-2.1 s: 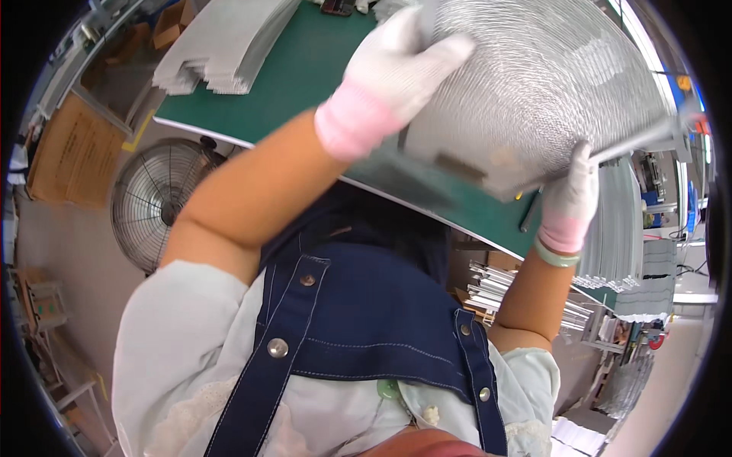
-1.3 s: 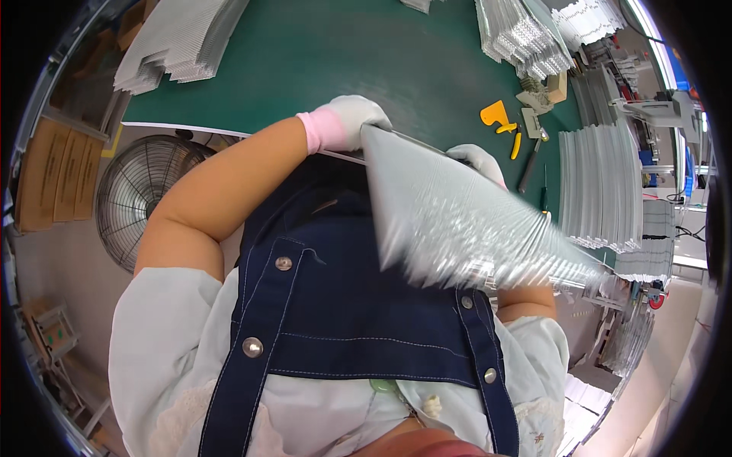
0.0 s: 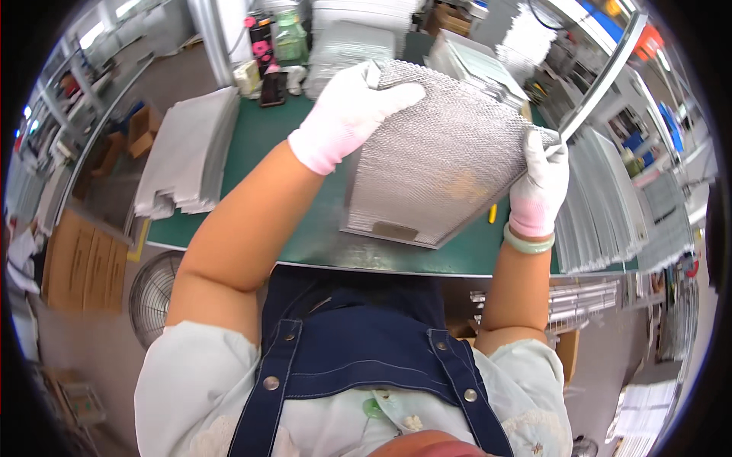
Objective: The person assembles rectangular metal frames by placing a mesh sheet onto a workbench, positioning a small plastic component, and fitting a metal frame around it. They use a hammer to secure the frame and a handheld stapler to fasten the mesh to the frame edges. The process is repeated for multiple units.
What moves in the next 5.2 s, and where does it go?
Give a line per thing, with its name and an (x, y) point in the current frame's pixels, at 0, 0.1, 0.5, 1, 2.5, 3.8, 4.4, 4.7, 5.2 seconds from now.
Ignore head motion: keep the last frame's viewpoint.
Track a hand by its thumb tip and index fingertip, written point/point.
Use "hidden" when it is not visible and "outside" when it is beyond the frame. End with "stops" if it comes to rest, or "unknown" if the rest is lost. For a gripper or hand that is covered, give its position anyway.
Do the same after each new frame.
metal-framed mesh filter panel: (437, 160) (430, 161) (427, 157) (431, 164) (422, 162) (395, 220) (401, 223) (405, 228) (397, 233)
left hand: (409, 96)/(410, 87) (410, 94)/(408, 89) (387, 72)/(378, 78) (383, 80)/(369, 94) (391, 93)/(393, 82) (377, 161)/(378, 122) (387, 170)/(389, 132) (389, 180)/(389, 145) (395, 189)/(390, 154)
right hand: (530, 135)/(531, 131) (524, 129)/(527, 122) (526, 134)/(535, 116) (529, 150)/(533, 132) (494, 120)/(493, 93) (474, 182)/(476, 165) (479, 195)/(484, 180) (478, 201)/(482, 184) (415, 176)/(422, 157)

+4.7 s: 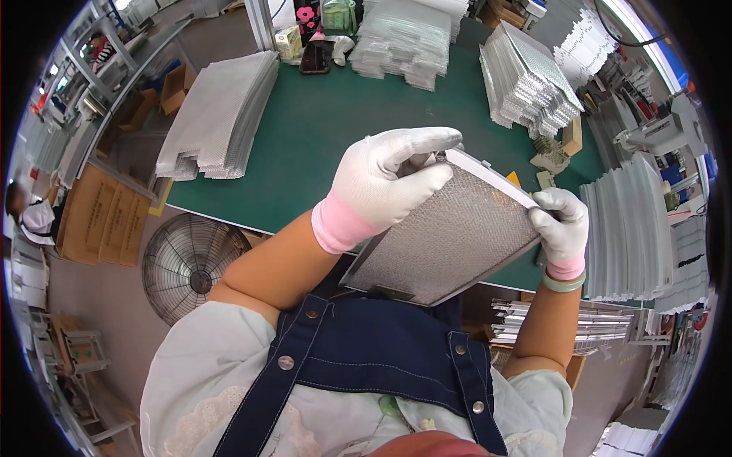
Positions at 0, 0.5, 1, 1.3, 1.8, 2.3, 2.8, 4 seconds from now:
metal-framed mesh filter panel: (448, 232) (440, 238) (432, 246) (440, 246) (469, 133) (450, 147) (459, 146) (454, 141)
small mallet with black handle: (559, 225) (559, 225) (559, 225) (559, 225) (559, 225) (559, 225) (578, 228) (561, 237)
left hand: (442, 178)/(449, 139) (446, 188)/(448, 149) (417, 181)/(427, 146) (421, 199)/(407, 153) (523, 226)/(527, 182) (503, 226)/(505, 202) stops
right hand: (528, 216)/(535, 198) (471, 178)/(482, 158) (465, 180)/(473, 165) (469, 180)/(477, 166) (500, 234)/(506, 214) (529, 200)/(529, 188) (570, 226)/(572, 225) (574, 257)/(563, 222)

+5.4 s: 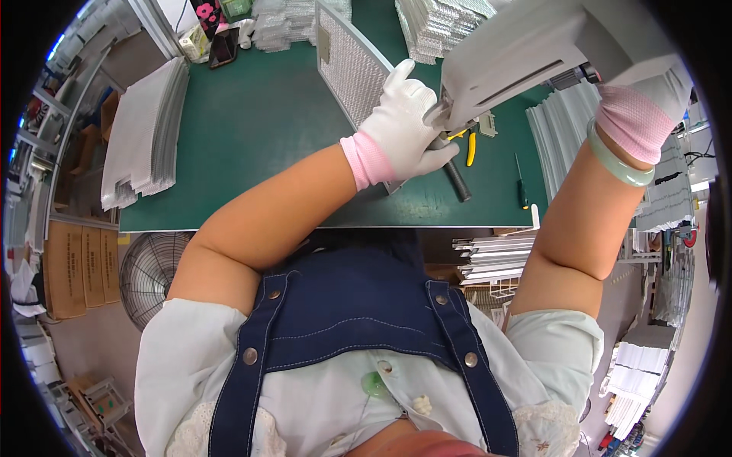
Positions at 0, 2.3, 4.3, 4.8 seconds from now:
metal-framed mesh filter panel: (364, 91) (340, 162) (411, 223) (415, 222)
grey power fastening gun: (538, 51) hidden (512, 81) (479, 89)
left hand: (454, 150)/(445, 127) (307, 75)/(298, 58) (392, 196)/(373, 180) (401, 192)/(381, 181)

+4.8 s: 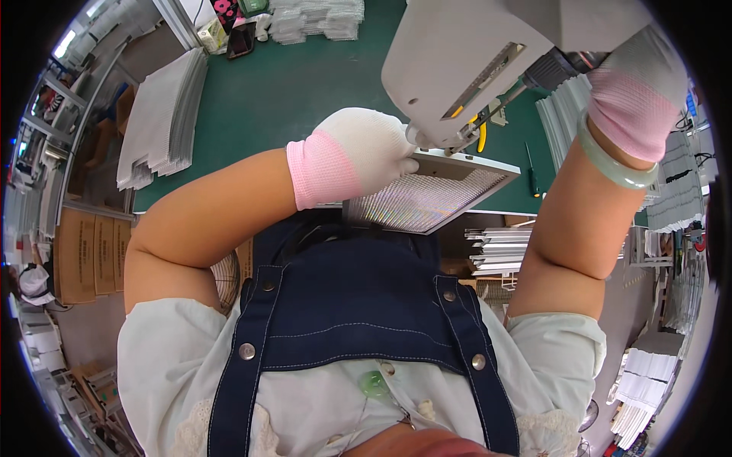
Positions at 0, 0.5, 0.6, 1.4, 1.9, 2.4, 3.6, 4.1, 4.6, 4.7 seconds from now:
metal-framed mesh filter panel: (426, 194) (426, 194) (427, 192) (428, 192) (423, 195) (423, 194) (423, 198) (416, 200) (294, 128) (290, 126)
grey power fastening gun: (480, 63) (457, 58) (465, 53) (467, 50) (451, 56) (447, 48) (441, 68) (428, 66) outside outside
left hand: (411, 163)/(392, 155) (415, 166)/(398, 154) (416, 164)/(400, 151) (421, 167)/(437, 149) (418, 170)/(427, 153) (413, 172)/(441, 147) (418, 179)/(430, 160) (410, 181)/(422, 158) (192, 140)/(201, 133) (189, 155)/(201, 149)

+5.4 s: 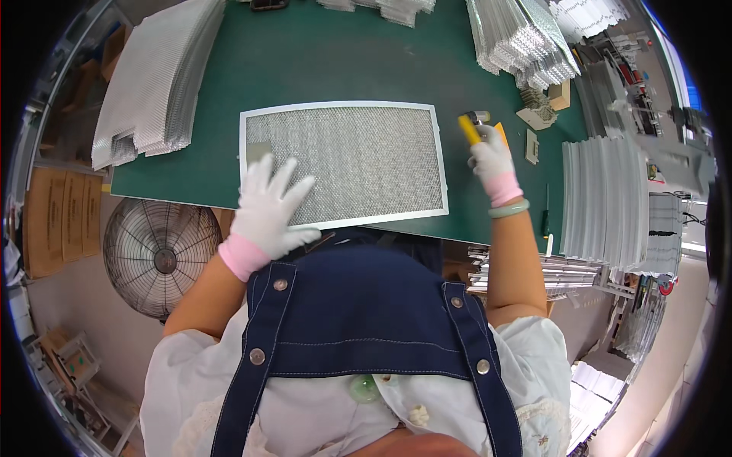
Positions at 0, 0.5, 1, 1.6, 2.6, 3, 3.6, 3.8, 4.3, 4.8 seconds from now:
metal-framed mesh filter panel: (345, 163) (343, 166) (345, 168) (372, 137) (370, 138) (372, 137) (374, 137) (373, 134) (379, 136) (377, 140)
small mallet with black handle: (485, 128) (485, 128) (485, 128) (485, 128) (485, 128) (485, 128) (486, 143) (487, 148) (487, 160) (393, 66)
yellow-handled cutting pliers: (470, 129) (450, 131) (441, 135) (421, 84) (364, 61) (364, 61) (376, 63) (440, 69) (520, 165) (520, 165)
left hand: (306, 229)/(305, 174) (314, 234)/(318, 184) (289, 135)/(280, 106) (322, 175)/(303, 162) (346, 207)/(344, 164) (346, 207)/(343, 165) (346, 205)/(343, 165) (347, 206)/(344, 166) (342, 231)/(354, 184) (344, 230)/(359, 189)
right hand: (475, 143)/(478, 129) (453, 146)/(457, 115) (433, 151)/(455, 125) (416, 97)/(432, 68) (368, 73)/(375, 49) (366, 73)/(376, 51) (372, 54)/(375, 55) (447, 63)/(442, 62) (483, 179)/(500, 182) (400, 92)/(404, 61)

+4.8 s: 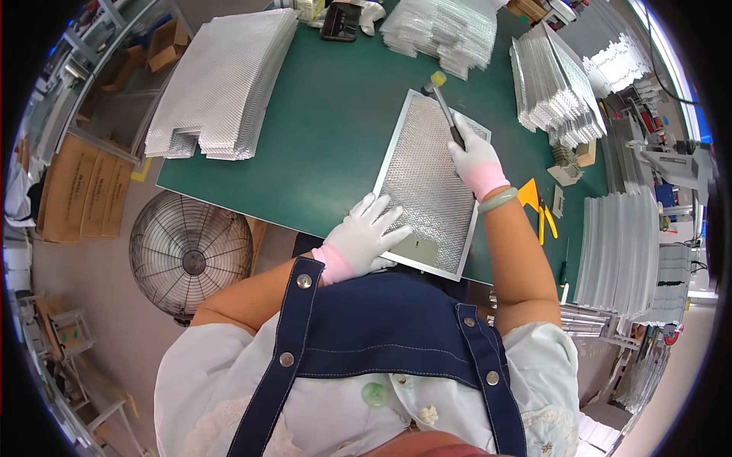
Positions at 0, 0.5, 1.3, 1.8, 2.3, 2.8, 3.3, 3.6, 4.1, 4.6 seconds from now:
metal-framed mesh filter panel: (430, 185) (430, 183) (423, 191) (484, 192) (483, 181) (482, 178) (450, 200) (438, 191) (455, 183) (471, 200)
small mallet with black handle: (450, 118) (433, 115) (469, 210) (610, 193) (586, 181) (559, 194) (535, 212) (527, 212) (536, 196) (543, 214)
left hand: (389, 264)/(409, 228) (388, 265)/(409, 228) (396, 255)/(393, 241) (424, 202)/(427, 177) (417, 200)/(417, 184) (418, 195)/(423, 173) (403, 266)/(426, 226) (372, 263)/(397, 227) (410, 254)/(425, 214) (440, 230)/(429, 246)
right hand: (453, 143)/(458, 114) (444, 136)/(446, 111) (458, 224)/(470, 202) (581, 216)/(605, 190) (579, 214)/(588, 180) (553, 222)/(565, 192) (528, 237)/(539, 210) (527, 235)/(536, 208) (523, 203)/(536, 191) (533, 262)/(518, 247)

